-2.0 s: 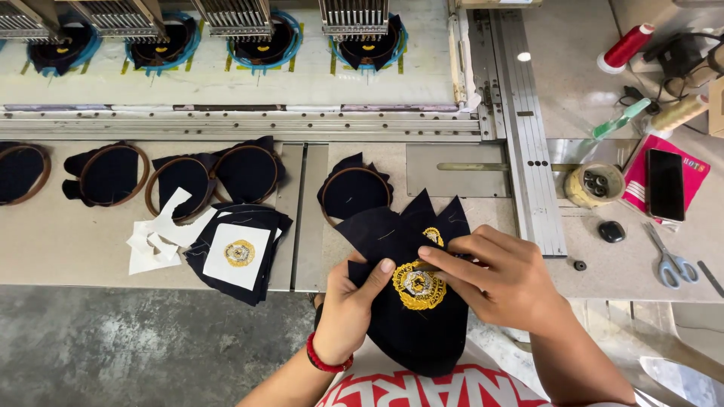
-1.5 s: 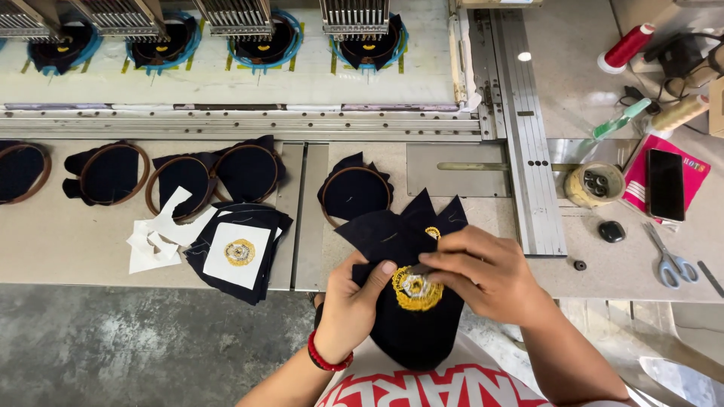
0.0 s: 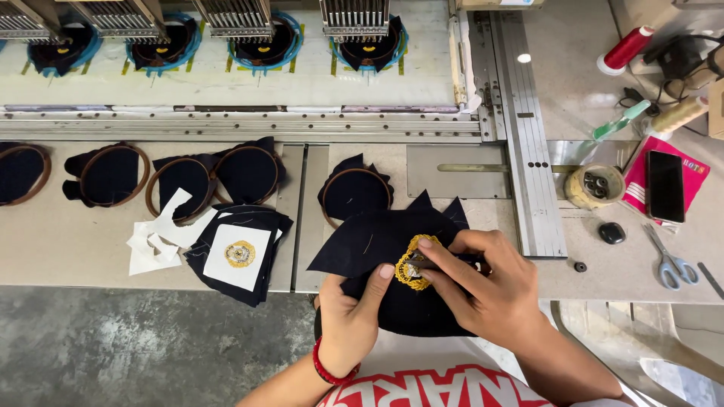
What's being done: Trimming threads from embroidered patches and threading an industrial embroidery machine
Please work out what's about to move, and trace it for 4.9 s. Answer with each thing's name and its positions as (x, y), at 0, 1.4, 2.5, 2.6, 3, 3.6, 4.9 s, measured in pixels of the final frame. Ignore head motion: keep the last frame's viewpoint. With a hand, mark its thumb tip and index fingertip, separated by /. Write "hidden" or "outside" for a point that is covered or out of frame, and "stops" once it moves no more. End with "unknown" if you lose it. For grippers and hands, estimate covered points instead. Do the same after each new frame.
navy fabric piece with gold embroidered emblem: (402, 275) (406, 275) (405, 273) (404, 273) (406, 283) (420, 294) (416, 296)
red and blue thread snips: (446, 262) (446, 259) (451, 269) (451, 270) (451, 272) (457, 249) (451, 270)
left hand: (385, 267)/(384, 247) (392, 262)/(390, 249) (392, 273)/(392, 260) (392, 273)/(391, 258) (393, 276)/(391, 253) (398, 271)/(397, 263) (396, 278)/(397, 267)
right hand: (427, 262)/(425, 243) (435, 257)/(411, 258) (433, 269)/(434, 252) (432, 270)/(432, 253) (433, 278)/(419, 264) (442, 263)/(434, 250) (440, 275)/(437, 260)

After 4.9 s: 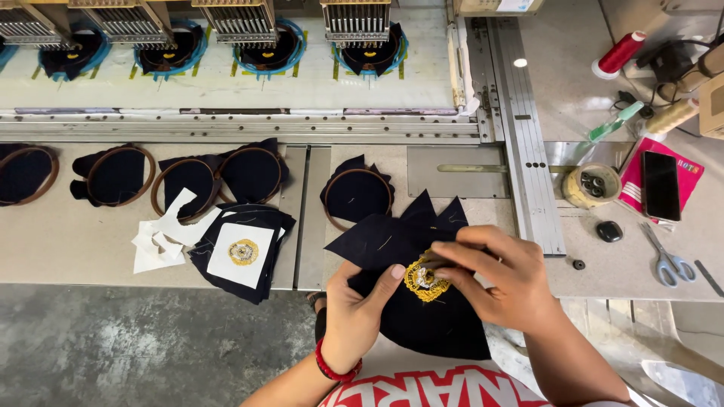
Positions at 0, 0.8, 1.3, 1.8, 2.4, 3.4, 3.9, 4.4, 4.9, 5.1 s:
navy fabric piece with gold embroidered emblem: (416, 285) (411, 281) (411, 287) (413, 299) (420, 295) (422, 291) (421, 282) (415, 267) (429, 244) (418, 219)
red and blue thread snips: (450, 259) (448, 261) (447, 263) (440, 273) (459, 255) (453, 252) (457, 243) (453, 243) (480, 188) (503, 180)
left hand: (397, 268)/(398, 258) (395, 268)/(396, 255) (395, 273)/(397, 265) (406, 277)/(407, 265) (403, 266)/(400, 270) (408, 259)/(403, 261) (413, 253)/(410, 252) (412, 247)/(408, 239) (427, 256)/(429, 264) (377, 229)/(399, 231)
right hand: (440, 264)/(436, 249) (442, 259)/(433, 250) (441, 263)/(426, 261) (426, 283)/(413, 263) (441, 264)/(431, 249) (441, 258)/(428, 242) (440, 254)/(433, 225) (448, 249)/(442, 229) (480, 189)/(431, 172) (448, 202)/(448, 156)

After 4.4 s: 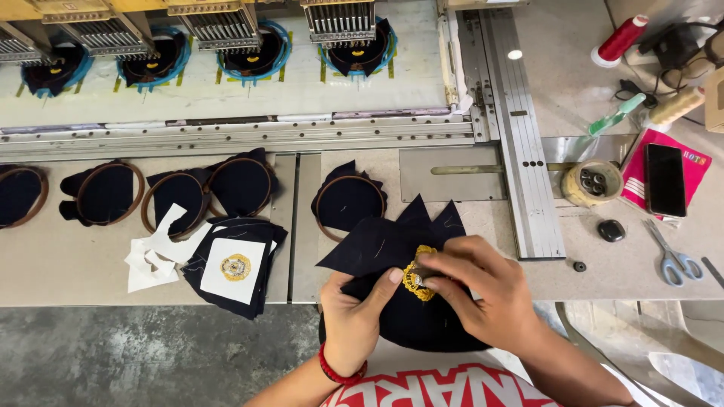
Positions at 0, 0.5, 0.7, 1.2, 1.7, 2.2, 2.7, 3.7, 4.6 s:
navy fabric piece with gold embroidered emblem: (407, 282) (421, 258) (409, 231) (380, 244) (274, 281) (39, 392) outside outside outside
red and blue thread snips: (439, 269) (466, 207) (492, 197) (444, 218) (279, 314) outside outside outside (63, 216)
left hand: (396, 272)/(394, 263) (412, 284)/(415, 290) (360, 255)/(382, 257) (354, 259)/(360, 269) (239, 310)/(249, 303) outside outside outside outside
right hand: (434, 275)/(427, 256) (466, 210)/(417, 189) (433, 223)/(434, 171) (400, 228)/(412, 177) (286, 312)/(266, 276) outside outside outside (86, 224)/(77, 205)

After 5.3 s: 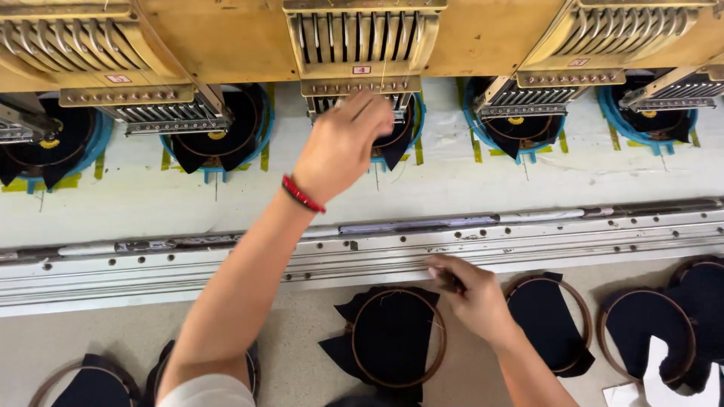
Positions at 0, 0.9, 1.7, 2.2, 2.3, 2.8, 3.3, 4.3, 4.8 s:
red and blue thread snips: (449, 280) (412, 250) (421, 257) stops
thin gold embroidery thread: (382, 81) (387, 143) (390, 102) (390, 97) (394, 92) (390, 98) (388, 96) (387, 120) (387, 122)
left hand: (382, 119)/(387, 126) (380, 204)/(380, 207) (376, 110)/(385, 112) (380, 96)/(387, 101) (380, 97)/(387, 102) (378, 95)/(389, 100) (377, 97)/(381, 104) (377, 125)/(381, 127) (377, 124)/(383, 127)
right hand: (433, 279)/(430, 259) (400, 253)/(396, 233) (398, 87)/(396, 95) (397, 87)/(396, 93) (400, 90)/(400, 95) (394, 90)/(391, 95) (390, 92)/(382, 85) (390, 112)/(388, 112) (390, 109)/(388, 110)

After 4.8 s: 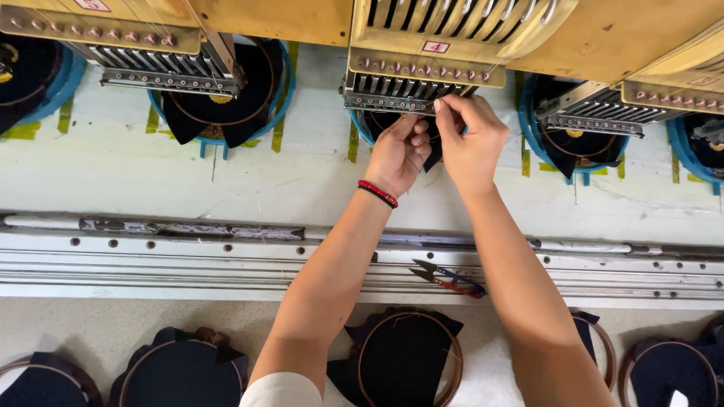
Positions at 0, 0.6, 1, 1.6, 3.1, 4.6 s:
thin gold embroidery thread: (431, 112) (429, 116) (421, 118) (420, 130) (420, 129) hidden
left hand: (414, 111)/(420, 116) (418, 110)/(420, 118) (425, 124)/(419, 133) (396, 130)/(412, 124) (412, 134)/(420, 120) (18, 364)/outside
right hand: (442, 98)/(440, 100) (436, 106)/(435, 106) (432, 129)/(420, 115) (435, 135)/(436, 136) (426, 129)/(423, 129) (463, 272)/(462, 262)

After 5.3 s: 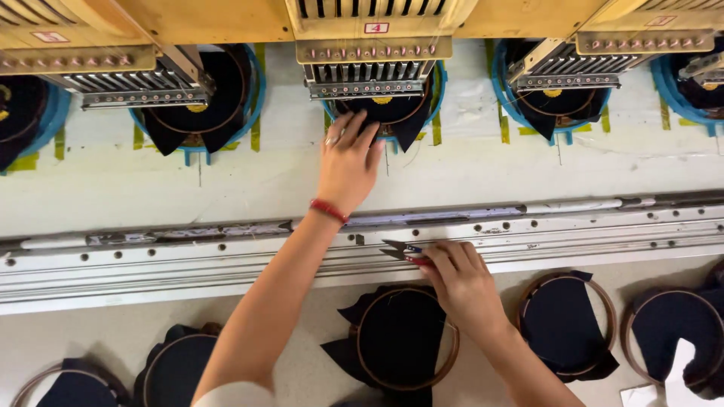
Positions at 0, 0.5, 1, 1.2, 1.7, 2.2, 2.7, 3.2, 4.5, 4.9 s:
red and blue thread snips: (415, 254) (441, 175) (400, 120) (401, 118) (415, 128) (403, 113) (409, 118) (400, 115) (399, 146) (461, 186)
thin gold embroidery thread: hidden hidden hidden hidden hidden hidden hidden hidden (377, 144) (388, 110)
left hand: (378, 144)/(376, 126) (363, 120)/(372, 115) (358, 127)/(369, 117) (358, 126)/(370, 116) (361, 124)/(371, 116) (361, 128)/(371, 126) (362, 129)/(372, 128) (365, 129)/(373, 131) (370, 152)/(374, 147) (383, 121)/(391, 108)
right hand: (419, 268)/(425, 252) (433, 183)/(444, 165) (393, 126)/(401, 113) (395, 124)/(403, 110) (409, 133)/(413, 119) (398, 118)/(400, 105) (401, 122)/(404, 108) (394, 124)/(397, 108) (388, 137)/(384, 138) (393, 111)/(394, 108)

